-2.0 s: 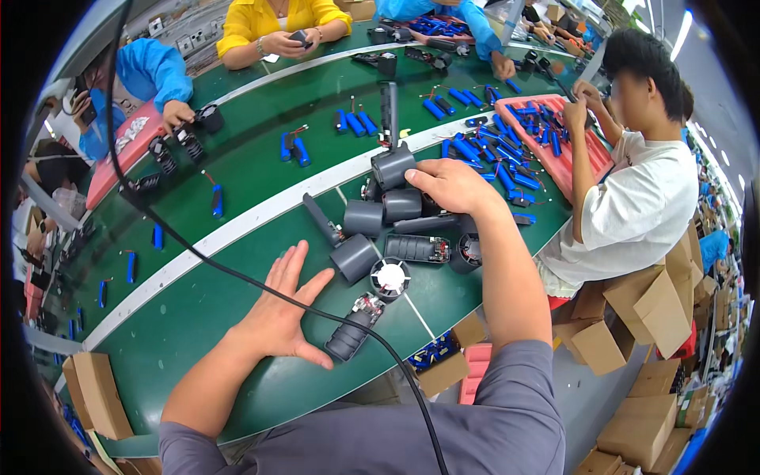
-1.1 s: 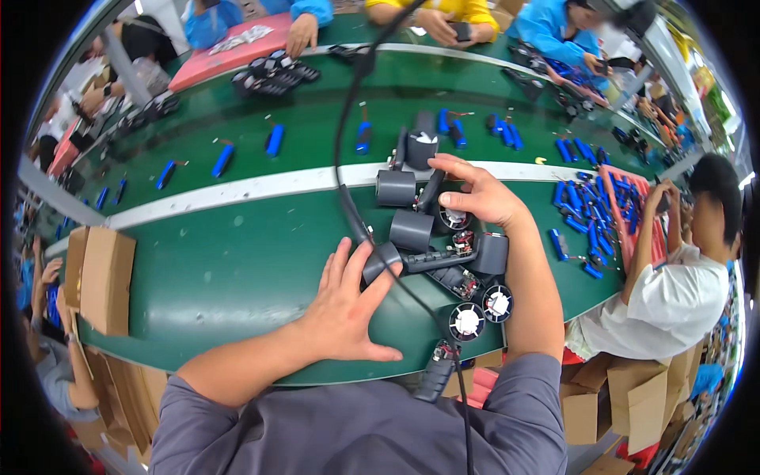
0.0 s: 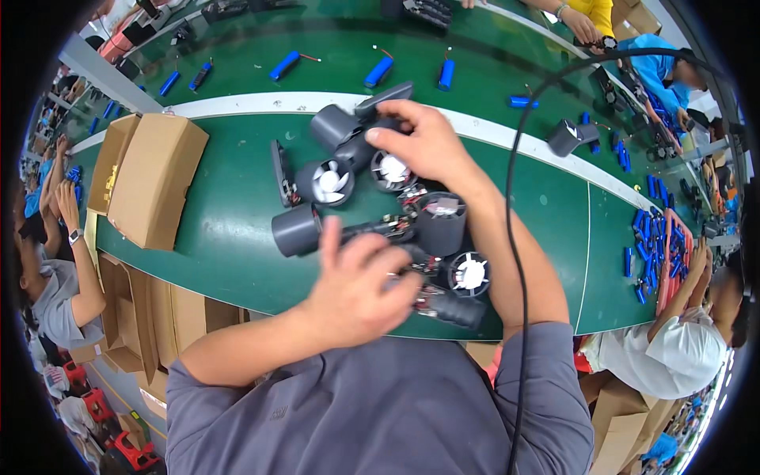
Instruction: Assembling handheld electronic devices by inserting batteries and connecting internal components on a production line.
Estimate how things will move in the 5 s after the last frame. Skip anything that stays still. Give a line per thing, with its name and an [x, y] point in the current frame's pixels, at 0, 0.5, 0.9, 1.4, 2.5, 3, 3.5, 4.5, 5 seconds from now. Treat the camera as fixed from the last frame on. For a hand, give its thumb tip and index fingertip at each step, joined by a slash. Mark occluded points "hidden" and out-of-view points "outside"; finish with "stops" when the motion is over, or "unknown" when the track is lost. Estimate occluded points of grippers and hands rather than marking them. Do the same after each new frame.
dark gray handheld fan: [571, 137] [571, 137] [566, 144] [404, 182] stops
dark gray handheld fan: [445, 268] [328, 186] stops
pile of dark gray handheld fans: [368, 202] [300, 181] [277, 148] stops
bunch of dark gray handheld fans: hidden hidden hidden hidden hidden [579, 94] [595, 92] [584, 100] [596, 109]
left hand: [402, 301]/[407, 285] [260, 252]/[252, 227] [272, 266]/[249, 225] [438, 328]/[462, 296] [530, 273]/[540, 243] [604, 142]/[599, 125] [596, 178]/[601, 164] [590, 115]/[576, 81] [602, 128]/[592, 89]
right hand: [371, 139]/[383, 112] [451, 90]/[464, 74] [544, 159]/[552, 143] [453, 215]/[486, 158] [639, 127]/[650, 126] [600, 113]/[607, 101] [586, 103]/[597, 96] [607, 104]/[604, 111] [620, 120]/[622, 118]

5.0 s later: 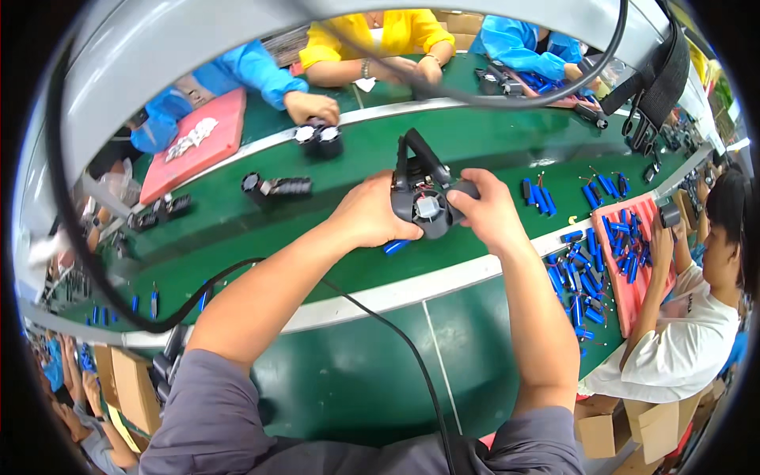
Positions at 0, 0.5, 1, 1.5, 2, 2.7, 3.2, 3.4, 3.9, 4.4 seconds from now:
dark gray handheld fan: [245, 389] [245, 389] [245, 389] [245, 389] [252, 390] [239, 380] [286, 402] [291, 411] [293, 421] [277, 404]
pile of dark gray handheld fans: [169, 362] [169, 362] [169, 362] [169, 362] [203, 386] [195, 377] stops
bunch of dark gray handheld fans: [425, 194] [402, 372] [213, 443] [179, 376] [172, 377] stops
blue battery with wire lead: hidden hidden hidden hidden [264, 319] [333, 261] [300, 341] [286, 379] hidden hidden
left hand: [417, 234]/[401, 183] [340, 422]/[331, 380] outside/[166, 441] [177, 410]/[142, 369] [271, 444]/[256, 424] [272, 414]/[244, 385] [274, 414]/[284, 395] [275, 409]/[284, 403] [292, 398]/[291, 389] [279, 421]/[272, 409]
right hand: [451, 195]/[464, 177] [416, 406]/[435, 375] outside/[206, 453] [191, 399]/[185, 362] [271, 402]/[274, 365] [331, 232]/[342, 218] [292, 280]/[305, 282] [286, 346]/[288, 338] [299, 397]/[280, 374] [301, 413]/[302, 412]

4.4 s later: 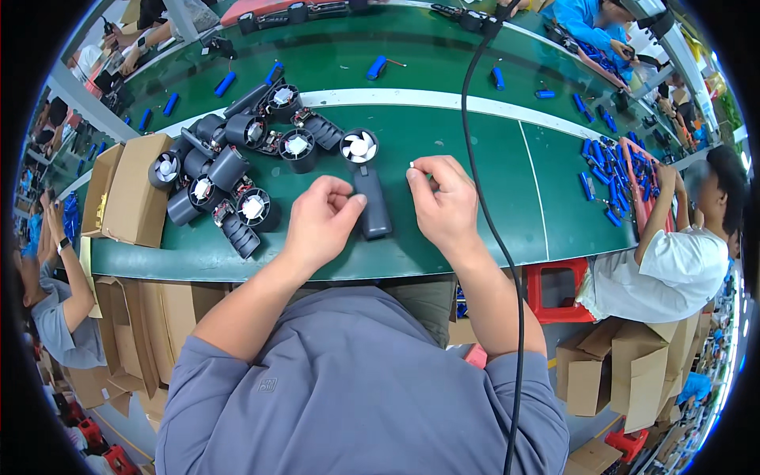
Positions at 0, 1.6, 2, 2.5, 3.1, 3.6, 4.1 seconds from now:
dark gray handheld fan: [366, 178] [376, 141] [379, 146] [375, 146] [367, 140] [334, 132] [354, 138]
blue battery with wire lead: hidden [353, 186] [354, 192] [349, 189] [349, 184] [348, 186] [368, 175]
left hand: [364, 198]/[348, 193] [374, 142]/[397, 143] [376, 148]/[397, 145] [383, 152]/[397, 148] [371, 144]/[390, 140] [340, 127]/[358, 125] [374, 160]/[385, 138]
right hand: [414, 171]/[415, 170] [385, 173]/[387, 179] [389, 174]/[389, 181] [391, 174]/[393, 182] [395, 161]/[397, 164] [370, 217]/[383, 205] [397, 206]/[410, 200]

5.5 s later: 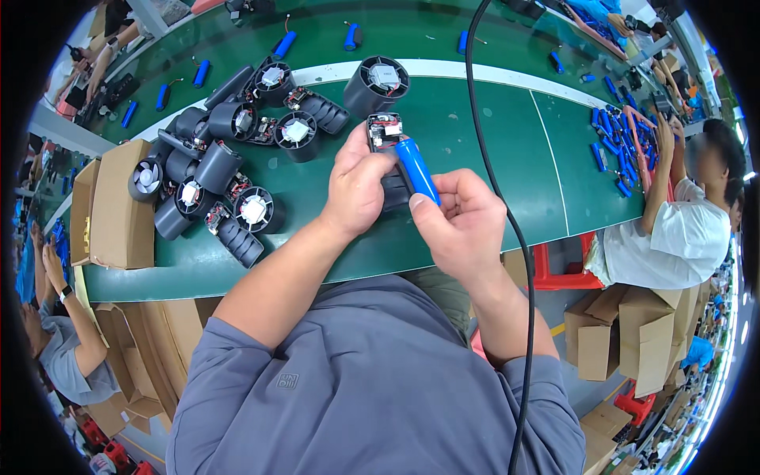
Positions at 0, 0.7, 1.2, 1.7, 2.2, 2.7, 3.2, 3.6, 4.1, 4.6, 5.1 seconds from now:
dark gray handheld fan: [384, 125] [389, 129] [405, 135] [561, 118] stops
dark gray handheld fan: [304, 119] [304, 119] [304, 119] [304, 119] [304, 119] [361, 140] [356, 155] [336, 173] [347, 158] [349, 146] [341, 149]
blue battery with wire lead: [417, 173] [414, 168] [423, 167] [567, 137] stops
bunch of blue batteries: hidden hidden hidden [614, 141] [614, 141] [614, 141] [614, 141] [617, 135] [618, 164] [612, 177] [406, 125]
left hand: [388, 150]/[398, 126] [410, 150]/[409, 137] [427, 150]/[426, 146] [424, 187]/[422, 172] [421, 175]/[415, 169] [374, 119]/[387, 125] [388, 150]/[385, 148] [383, 167]/[376, 159] [390, 158]/[385, 149] [389, 150]/[388, 146] [385, 152]/[383, 146]
right hand: [418, 197]/[427, 193] [419, 190]/[440, 172] [434, 175]/[439, 180] [575, 148]/[571, 154] [342, 136]/[341, 93] [396, 200]/[416, 138] [606, 154]/[629, 147] [593, 111]/[606, 110] [586, 146]/[596, 137] [571, 148]/[579, 135] [612, 154]/[608, 149]

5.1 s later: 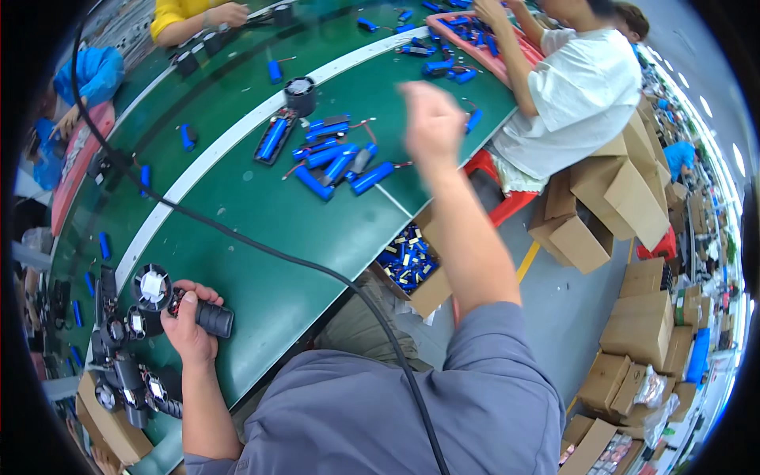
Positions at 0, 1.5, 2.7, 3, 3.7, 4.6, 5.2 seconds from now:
dark gray handheld fan: [286, 116] [338, 94] [346, 99] stops
dark gray handheld fan: [176, 302] [162, 320] [217, 310] [197, 321] [179, 325] [169, 316] [170, 316]
blue battery with wire lead: [273, 139] [340, 112] [349, 116] stops
blue battery with wire lead: hidden [250, 324] [244, 319] [226, 332] [205, 334] [184, 319] [183, 320]
blue battery with wire lead: hidden [202, 323] [202, 323] [198, 317] [179, 314] [173, 328] [168, 338]
left hand: [191, 291]/[191, 283] [163, 312]/[165, 304] [235, 341]/[229, 318] [214, 345]/[210, 317] [181, 345]/[199, 318] [162, 326]/[181, 306] [164, 324]/[180, 309]
right hand: [412, 90]/[408, 87] [337, 116]/[341, 100] [274, 269]/[264, 264] [262, 287]/[249, 280] [234, 296]/[226, 293] [220, 298]/[218, 295] [219, 295]/[215, 291]

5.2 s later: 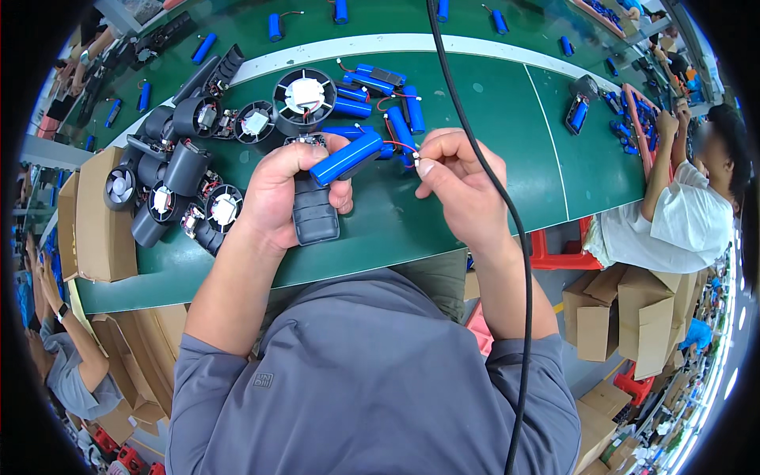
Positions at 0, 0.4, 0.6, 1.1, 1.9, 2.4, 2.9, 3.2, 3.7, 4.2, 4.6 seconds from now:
dark gray handheld fan: [309, 145] [308, 144] [308, 144] [310, 145] [318, 152] [322, 154] [352, 149] [352, 149] [339, 136] [349, 140] [349, 141]
blue battery with wire lead: [347, 158] [349, 160] [350, 160] [353, 162] [362, 171] [380, 177] hidden hidden hidden hidden hidden
blue battery with wire lead: [411, 164] [403, 206] [415, 216] [412, 184] [444, 152] [444, 181] [405, 232] [374, 252] [309, 295] [327, 260] [322, 263]
right hand: [424, 163]/[423, 156] [432, 165]/[431, 168] [439, 158]/[433, 165] [442, 148]/[442, 154] [456, 131]/[455, 125] [449, 147]/[452, 143] [412, 183]/[412, 179] [419, 186]/[419, 184] [370, 202]/[375, 208] [370, 186]/[374, 200] [366, 181]/[371, 197]

